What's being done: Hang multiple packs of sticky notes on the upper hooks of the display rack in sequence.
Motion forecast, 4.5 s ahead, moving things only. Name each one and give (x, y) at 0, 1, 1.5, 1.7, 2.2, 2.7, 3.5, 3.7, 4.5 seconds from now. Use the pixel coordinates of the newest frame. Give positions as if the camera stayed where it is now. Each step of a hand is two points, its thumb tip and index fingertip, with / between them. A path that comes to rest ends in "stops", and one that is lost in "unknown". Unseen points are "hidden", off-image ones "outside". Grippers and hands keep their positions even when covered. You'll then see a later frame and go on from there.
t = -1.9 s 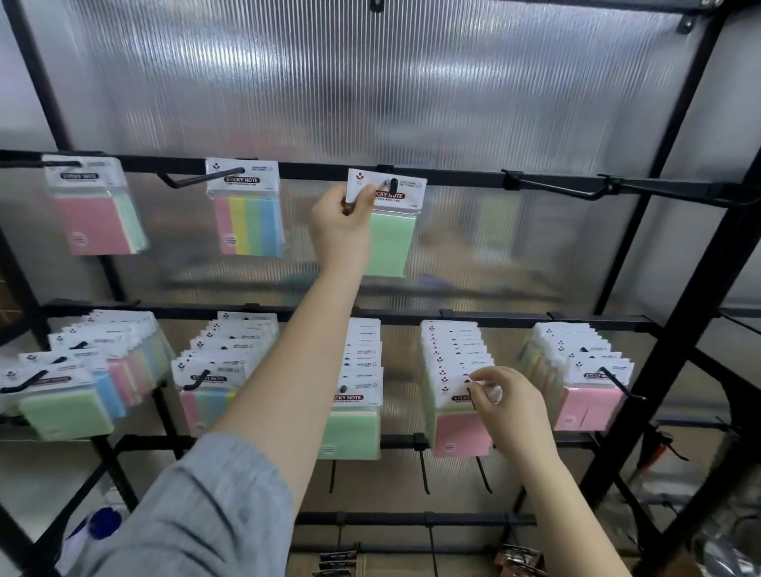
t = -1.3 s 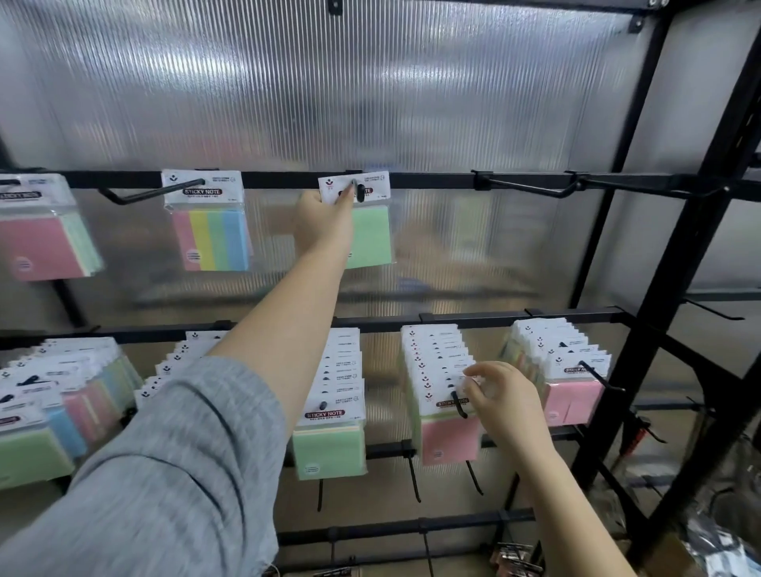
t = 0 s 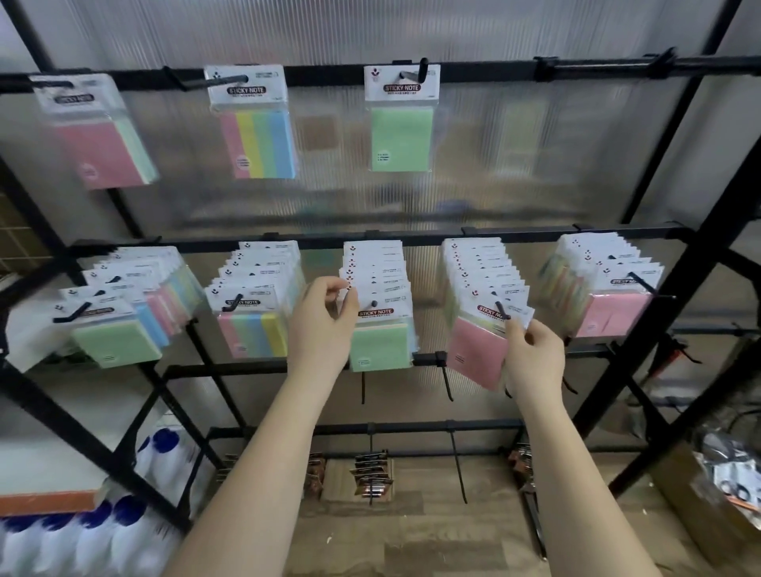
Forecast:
pink sticky note pack: (485, 343) (506, 330) (502, 305) (507, 302) (512, 291) (505, 286) (513, 265) (513, 259) (303, 286)
green sticky note pack: (379, 338) (390, 332) (378, 343) (384, 292) (418, 159) (422, 141) (408, 121) stops
left hand: (351, 290)/(348, 286) (361, 319)/(372, 315) (342, 292)/(351, 329) (343, 241)/(346, 285) (378, 87)/(367, 146) (381, 70)/(375, 122) (394, 87)/(375, 95) (377, 101)/(358, 108) (119, 251)/(129, 256)
right hand: (513, 319)/(509, 345) (543, 287)/(550, 332) (535, 266)/(531, 307) (537, 264)/(540, 300) (541, 246)/(541, 276) (535, 239)/(540, 280) (538, 215)/(534, 255) (540, 211)/(538, 254) (302, 238)/(287, 250)

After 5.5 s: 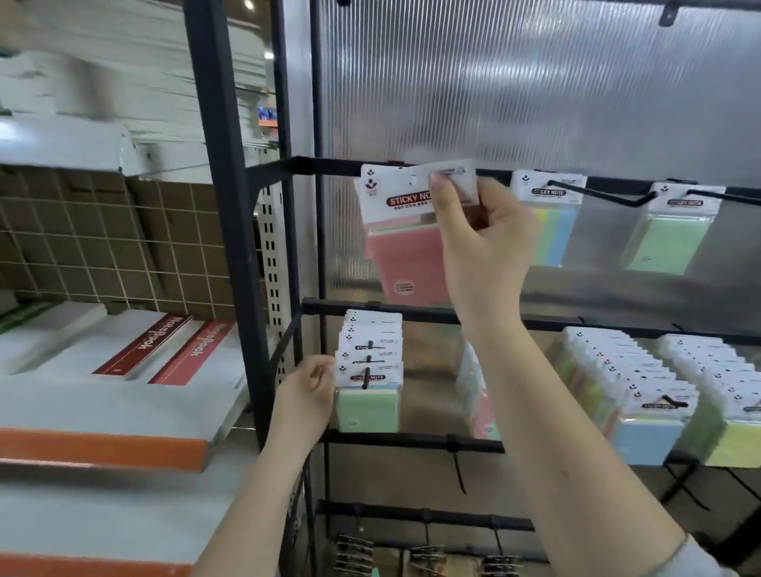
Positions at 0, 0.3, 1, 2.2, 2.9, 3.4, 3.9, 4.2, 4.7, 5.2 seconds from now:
pink sticky note pack: (416, 234) (404, 226) (396, 215) stops
green sticky note pack: (369, 401) (369, 401) (369, 401) (369, 401) (373, 399) (372, 401) (363, 434) (393, 414) (430, 372) (447, 347)
multicolor striped sticky note pack: (484, 413) (484, 413) (484, 413) (484, 413) (498, 410) (531, 437) (566, 415) (594, 380) (624, 266) (635, 252)
left hand: (323, 359)/(332, 353) (329, 362)/(336, 361) (334, 352)/(341, 348) (345, 373)/(336, 358) (349, 379)/(345, 380) (354, 384)/(355, 377) (340, 386)/(343, 407) (370, 363)/(370, 385) (403, 319)/(404, 353) (418, 292)/(417, 329)
right hand: (437, 176)/(436, 209) (424, 167)/(426, 216) (412, 173)/(427, 198) (565, 346)/(551, 369) (533, 394)/(526, 406) (571, 397)/(553, 417) (598, 375)/(599, 402) (629, 343)/(621, 358) (674, 214)/(672, 245) (672, 195)/(679, 225)

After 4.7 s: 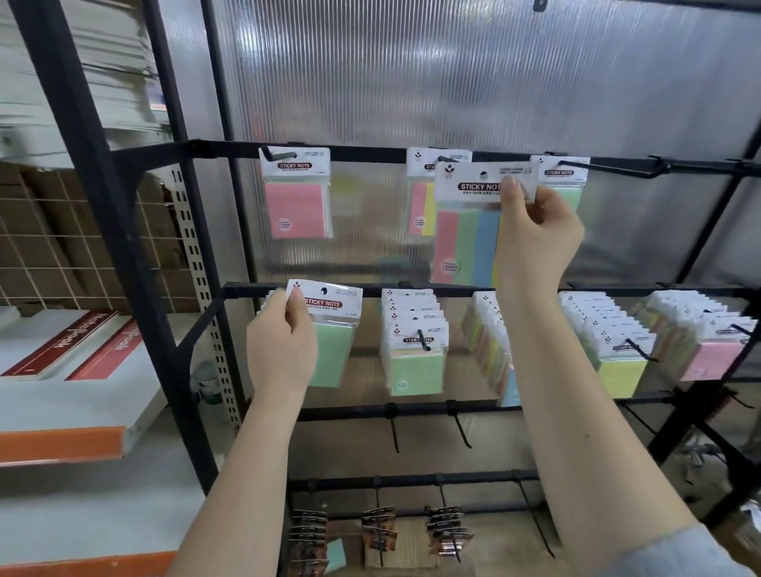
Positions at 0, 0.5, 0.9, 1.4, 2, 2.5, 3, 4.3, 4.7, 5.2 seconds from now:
green sticky note pack: (326, 335) (340, 310) (345, 296) (400, 275) (458, 284) (545, 292) (690, 240) (600, 203) (579, 199) (578, 197)
multicolor striped sticky note pack: (476, 226) (484, 213) (466, 214) (437, 194) stops
left hand: (295, 289)/(300, 320) (306, 262)/(311, 297) (314, 247)/(317, 284) (362, 232)/(367, 270) (409, 238)/(409, 280) (492, 242)/(497, 283) (638, 187)/(617, 234) (576, 163)/(555, 189) (554, 163)/(533, 176) (538, 193)/(519, 203)
right hand: (507, 178)/(504, 204) (506, 161)/(511, 187) (485, 165)/(490, 189) (451, 155)/(467, 167) (487, 175)/(479, 182) (585, 271)/(572, 287) (652, 319)/(642, 324) (647, 313)/(634, 311) (642, 307)/(630, 306) (663, 327)/(649, 314)

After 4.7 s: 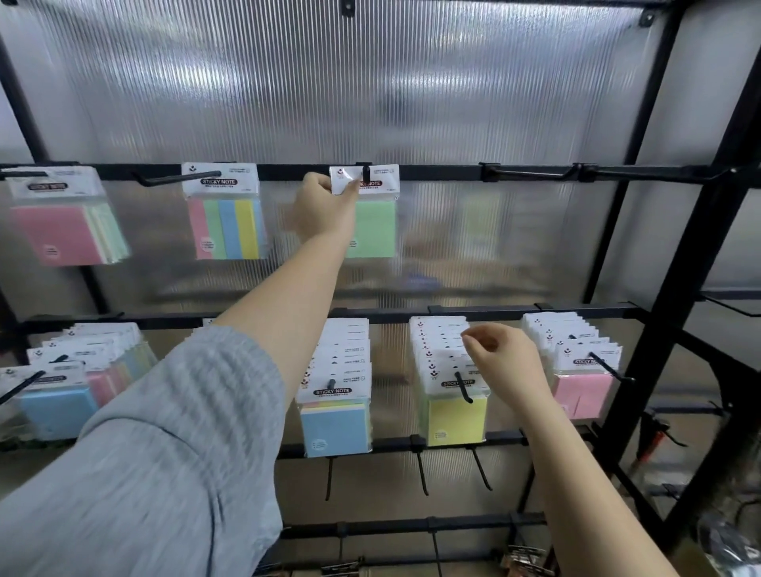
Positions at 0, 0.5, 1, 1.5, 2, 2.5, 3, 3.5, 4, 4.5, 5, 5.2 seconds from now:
yellow sticky note pack: (457, 412) (457, 412) (449, 414) (456, 443) (462, 434) (471, 423) (436, 390) (361, 267) (465, 258) (587, 216) (577, 226) (576, 223)
blue sticky note pack: (335, 421) (335, 421) (335, 421) (344, 419) (353, 413) (343, 423) (294, 414) (230, 375) (276, 340) (392, 338) (401, 316) (400, 306)
left hand: (356, 175)/(333, 189) (335, 208)/(323, 220) (318, 305)/(312, 316) (288, 367)/(292, 374) (321, 403)/(318, 404) (304, 402)/(313, 427) (251, 367)/(250, 406) (167, 331)/(176, 371) (219, 290)/(227, 333) (342, 296)/(368, 341) (359, 272)/(373, 311) (359, 260)/(378, 300)
right hand: (468, 335)/(460, 334) (491, 359)/(487, 342) (479, 399)/(485, 397) (485, 411)/(492, 446) (503, 388)/(501, 430) (518, 374)/(504, 417) (471, 336)/(468, 390) (377, 211)/(373, 235) (490, 198)/(480, 229) (600, 152)/(600, 193) (583, 176)/(591, 203) (588, 169)/(596, 199)

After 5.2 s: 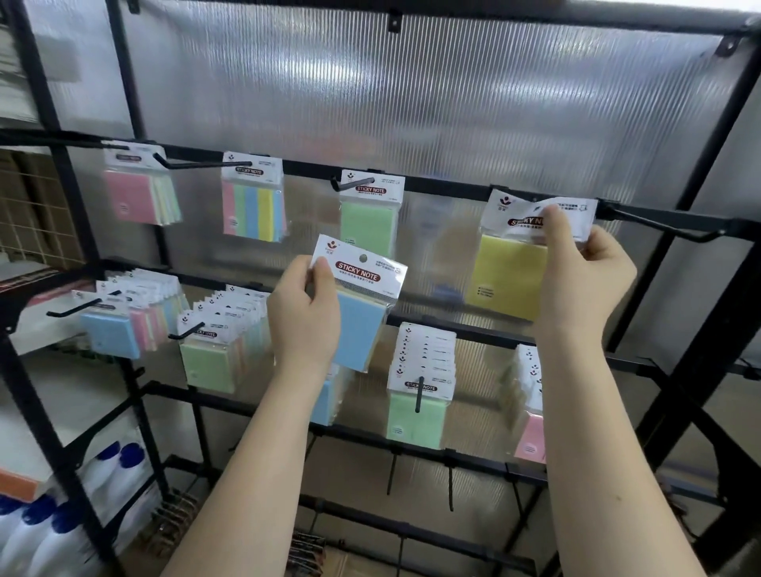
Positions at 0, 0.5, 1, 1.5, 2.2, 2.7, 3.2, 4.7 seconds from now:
yellow sticky note pack: (524, 257) (522, 256) (494, 236) stops
blue sticky note pack: (356, 305) (363, 294) (376, 285) (400, 284) (579, 322) (687, 279) (683, 283) (604, 246)
left hand: (317, 256)/(322, 293) (327, 246)/(333, 279) (340, 237)/(349, 266) (377, 244)/(373, 276) (560, 269)/(540, 306) (692, 229)/(661, 253) (680, 233)/(653, 260) (599, 213)/(577, 230)
right hand: (551, 206)/(549, 237) (550, 207)/(555, 245) (510, 206)/(510, 224) (517, 204)/(537, 201) (603, 382)/(590, 376) (590, 422)/(585, 412) (594, 420)/(592, 403) (597, 396)/(591, 382)

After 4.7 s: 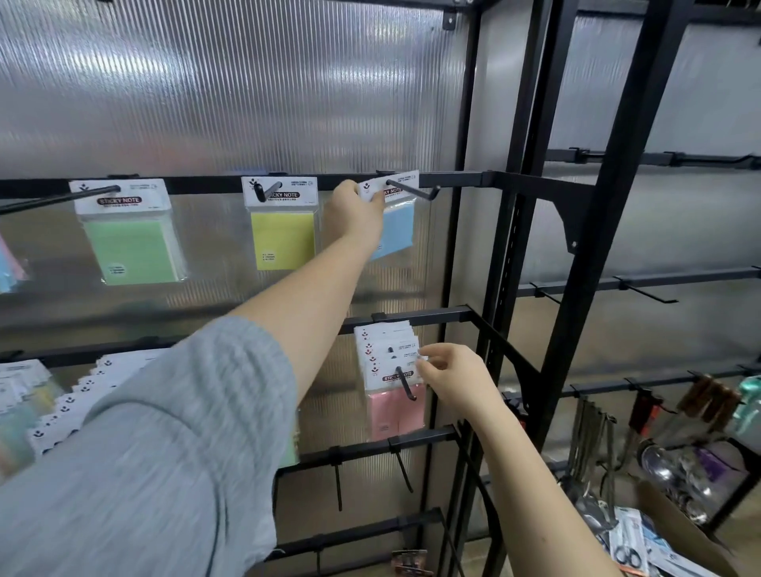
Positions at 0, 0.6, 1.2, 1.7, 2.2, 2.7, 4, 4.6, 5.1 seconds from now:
pink split sticky note pack: (395, 403) (395, 403) (402, 424) (394, 433) (380, 429) (390, 433) (213, 446) (213, 384) (222, 380)
green split sticky note pack: (230, 436) (230, 436) (230, 436) (230, 436) (242, 455) (260, 450) outside outside outside
left hand: (378, 185)/(360, 205) (359, 215)/(351, 222) (302, 332)/(314, 333) (204, 404)/(210, 398) (220, 439)/(214, 422) (245, 436)/(264, 427) outside outside outside
right hand: (419, 357)/(416, 344) (421, 373)/(432, 366) (426, 385)/(415, 414) (429, 387)/(419, 424) (414, 384)/(398, 420) (417, 384)/(400, 412) (226, 387)/(185, 448) (224, 325)/(206, 386) (235, 324)/(216, 379)

